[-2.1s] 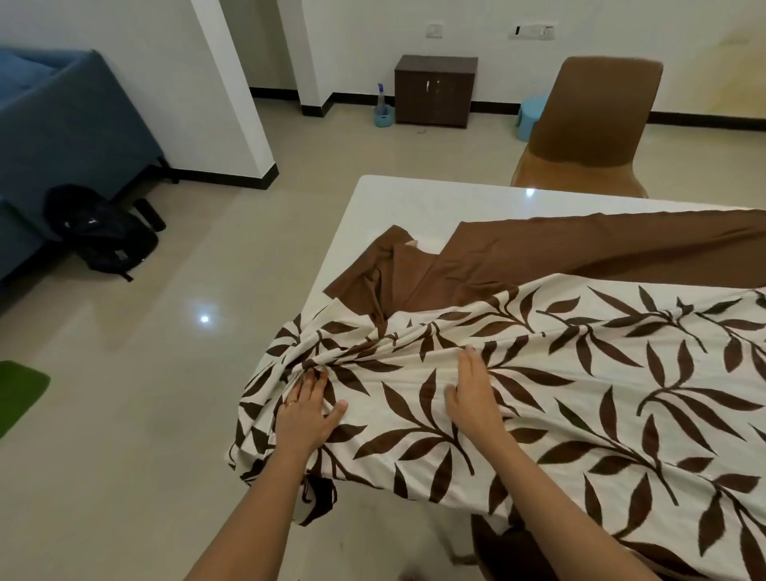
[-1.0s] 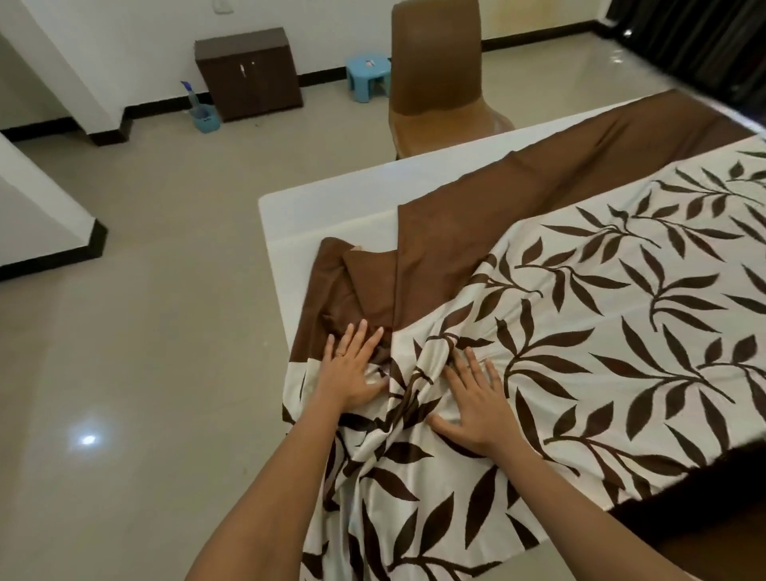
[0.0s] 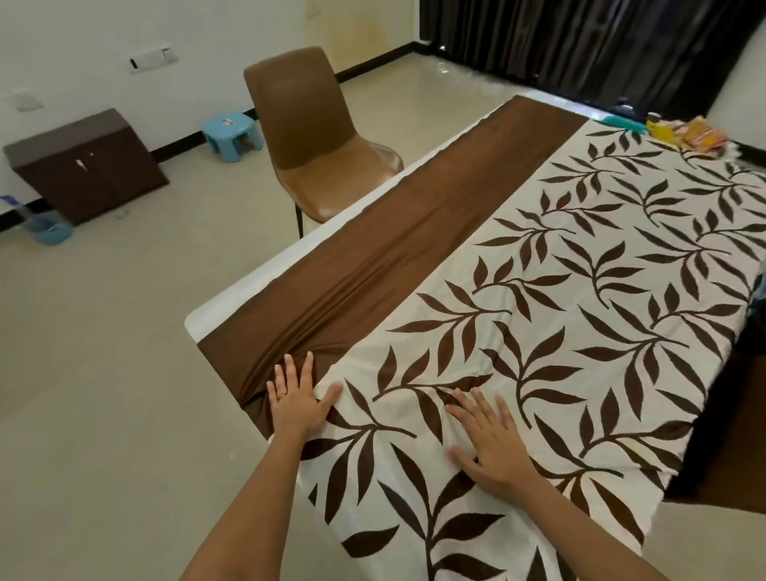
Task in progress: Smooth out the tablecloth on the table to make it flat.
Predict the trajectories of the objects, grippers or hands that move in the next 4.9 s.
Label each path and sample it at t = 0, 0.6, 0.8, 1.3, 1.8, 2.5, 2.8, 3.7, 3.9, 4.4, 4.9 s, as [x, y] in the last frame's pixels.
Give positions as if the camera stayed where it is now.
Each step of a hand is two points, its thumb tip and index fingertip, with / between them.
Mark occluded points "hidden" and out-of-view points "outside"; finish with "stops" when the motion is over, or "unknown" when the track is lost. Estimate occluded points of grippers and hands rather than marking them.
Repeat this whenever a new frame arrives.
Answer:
brown and white leaf-patterned tablecloth: [574, 281] [525, 292] [517, 295] [491, 290] [493, 272] [484, 253] [441, 253] [425, 266] [430, 270] [443, 245] [469, 223]
left hand: [336, 381]/[306, 353] [276, 346]/[262, 328] [283, 333]/[280, 308] [259, 322]/[261, 294] [307, 290]/[315, 264] [333, 259]/[343, 239] [318, 253]/[332, 234] [369, 226]/[390, 211] [378, 217]/[397, 201] [371, 201]/[385, 201] [428, 180]/[448, 170]
right hand: [450, 441]/[446, 404] [385, 392]/[398, 362] [386, 379]/[429, 363] [356, 368]/[403, 352] [374, 378]/[421, 369] [376, 263]/[415, 260] [359, 254]/[397, 253] [346, 250]/[384, 247] [351, 250]/[386, 251] [393, 206]/[422, 214] [434, 187]/[457, 186]

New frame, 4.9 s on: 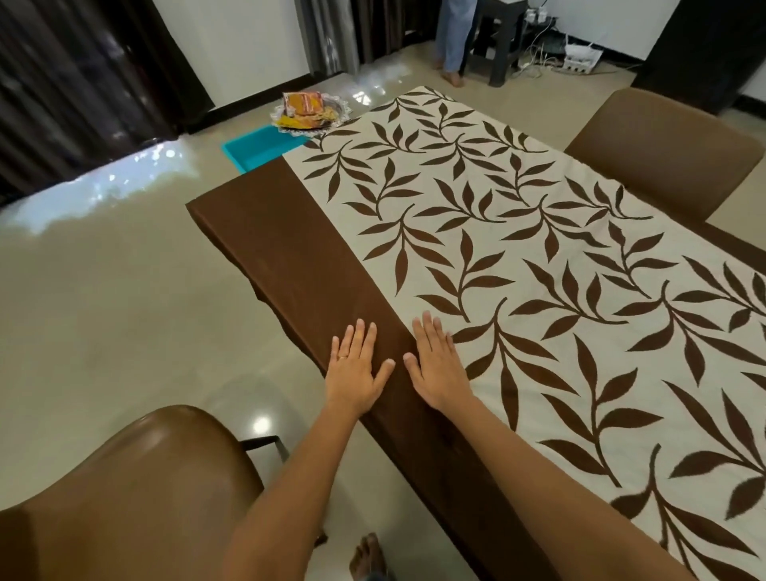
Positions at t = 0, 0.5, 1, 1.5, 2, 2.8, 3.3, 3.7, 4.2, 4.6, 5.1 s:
brown and white leaf-patterned tablecloth: [563, 311] [513, 280] [482, 233] [464, 216] [409, 197] [389, 188] [418, 205] [459, 231] [482, 253] [442, 217] [369, 185]
left hand: [388, 356]/[369, 323] [350, 314]/[339, 298] [329, 295]/[307, 269] [299, 243]/[290, 241] [271, 235]/[253, 219] [241, 201]/[223, 185] [246, 195]/[222, 187] [297, 217]/[287, 199] [328, 236]/[331, 216] [244, 205]/[230, 192] [243, 187]/[235, 169]
right hand: [406, 350]/[417, 317] [389, 327]/[396, 308] [357, 307]/[367, 277] [339, 259]/[348, 234] [310, 254]/[331, 236] [367, 223]/[405, 217] [358, 228]/[397, 218] [351, 259]/[389, 241] [363, 283]/[399, 266] [291, 239]/[318, 212] [222, 238]/[248, 210]

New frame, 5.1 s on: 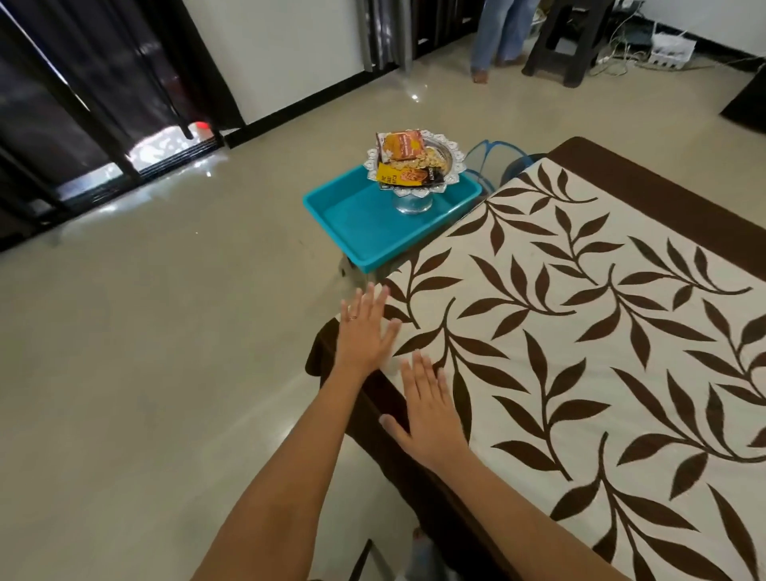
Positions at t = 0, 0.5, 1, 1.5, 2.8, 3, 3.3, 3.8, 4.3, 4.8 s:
brown and white leaf-patterned tablecloth: [622, 359] [669, 374] outside outside outside outside outside outside outside outside
left hand: [394, 317]/[377, 287] [403, 328]/[373, 298] [466, 347]/[437, 309] [471, 351]/[445, 316] [611, 554]/[608, 495] outside/[666, 568] outside outside outside outside
right hand: [383, 410]/[408, 359] [429, 463]/[454, 414] [544, 485]/[575, 445] [540, 471]/[575, 429] outside/[622, 579] outside outside outside outside outside

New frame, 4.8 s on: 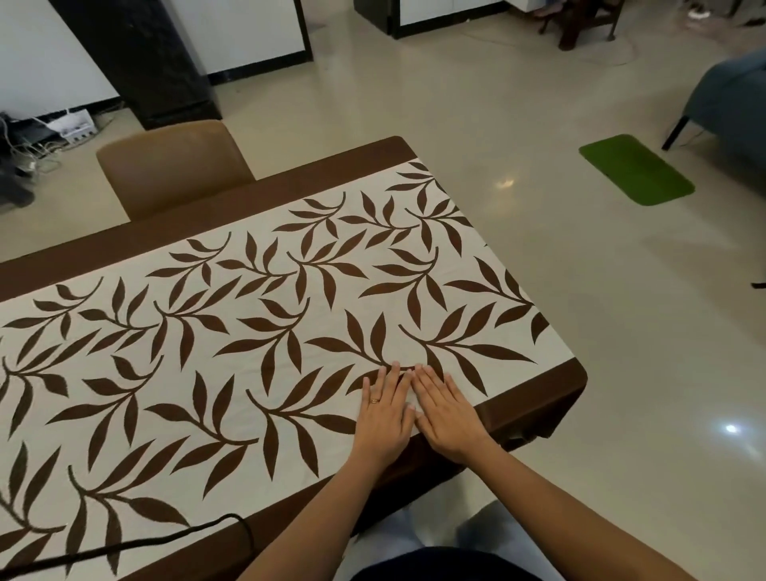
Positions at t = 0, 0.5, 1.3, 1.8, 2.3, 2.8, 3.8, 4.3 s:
brown and white leaf-patterned tablecloth: [227, 359] [275, 344] [263, 318] [294, 301] [320, 297] [298, 302] [284, 258] [285, 257]
left hand: [409, 401]/[404, 368] [424, 386]/[410, 355] [487, 362]/[450, 343] [513, 333]/[469, 344] [512, 324]/[471, 340] [506, 308]/[470, 321] [458, 260]/[433, 272] [443, 236]/[420, 243]
right hand: [414, 408]/[414, 371] [505, 373]/[499, 335] [509, 342]/[485, 312] [513, 338]/[479, 329] [496, 289]/[466, 281] [482, 289]/[454, 287] [424, 217]/[397, 213] [433, 220]/[406, 223]

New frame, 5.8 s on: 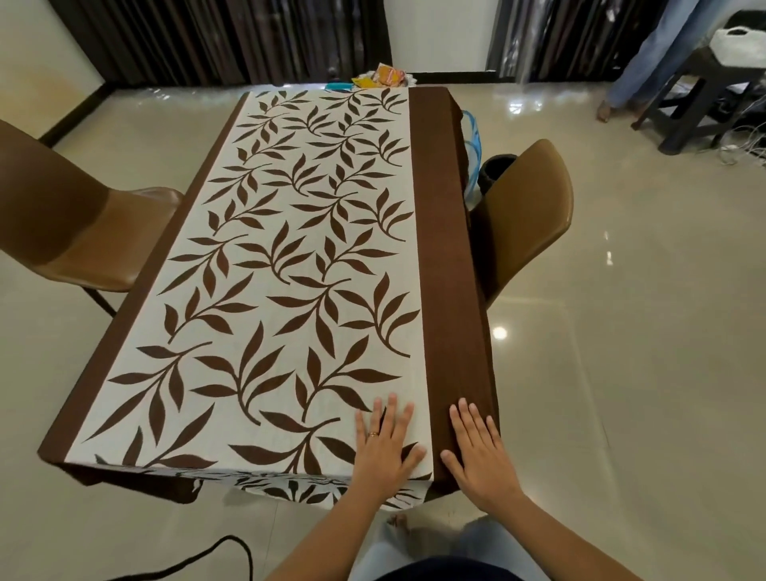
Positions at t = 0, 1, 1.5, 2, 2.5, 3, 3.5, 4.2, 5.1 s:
brown and white leaf-patterned tablecloth: [293, 234] [336, 233] [336, 232] [357, 195] [357, 190] [351, 188] [362, 178] [359, 166] [372, 144]
left hand: [425, 444]/[409, 400] [456, 382]/[419, 372] [459, 375]/[423, 370] [448, 322]/[418, 325] [456, 295]/[427, 300] [444, 237]/[419, 239] [448, 228]/[428, 237] [431, 154]/[411, 157] [417, 134]/[400, 139]
right hand: [442, 450]/[456, 407] [452, 374]/[432, 343] [460, 352]/[439, 324] [448, 272]/[421, 254] [452, 256]/[426, 237] [432, 200]/[412, 187] [447, 196]/[426, 183] [415, 126]/[398, 118] [411, 112]/[396, 100]

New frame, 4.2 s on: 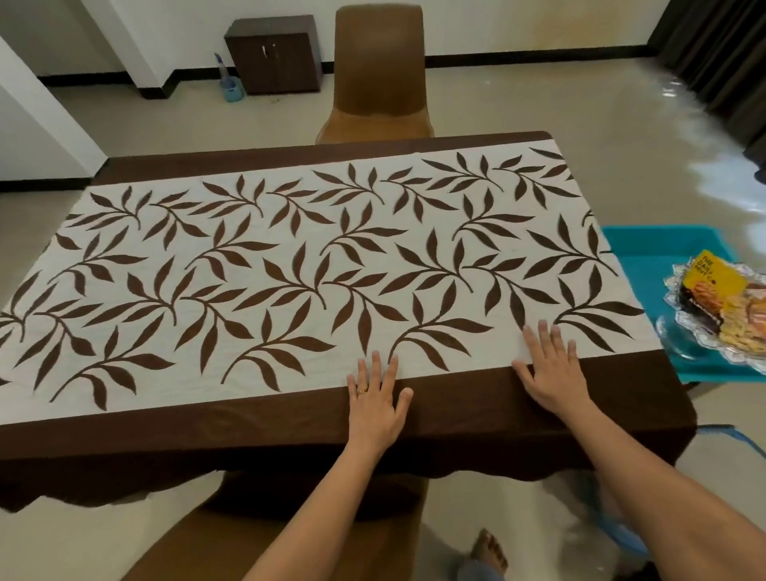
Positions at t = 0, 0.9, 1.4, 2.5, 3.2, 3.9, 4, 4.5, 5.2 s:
brown and white leaf-patterned tablecloth: [311, 270] [346, 276] [364, 266] [341, 280] [294, 274] [285, 274] [285, 278] [278, 279] [242, 271]
left hand: [407, 385]/[391, 350] [467, 359]/[439, 329] [469, 319]/[438, 295] [251, 372]/[216, 367] [150, 325]/[105, 321] [149, 302]/[114, 295] [141, 308]/[109, 300] [106, 298]/[84, 286] [105, 251]/[90, 234]
right hand: [516, 359]/[530, 325] [566, 350]/[577, 314] [576, 333]/[585, 301] [477, 325]/[486, 291] [332, 314]/[343, 286] [328, 309]/[342, 281] [324, 308]/[342, 279] [239, 288]/[251, 262] [206, 259]/[226, 236]

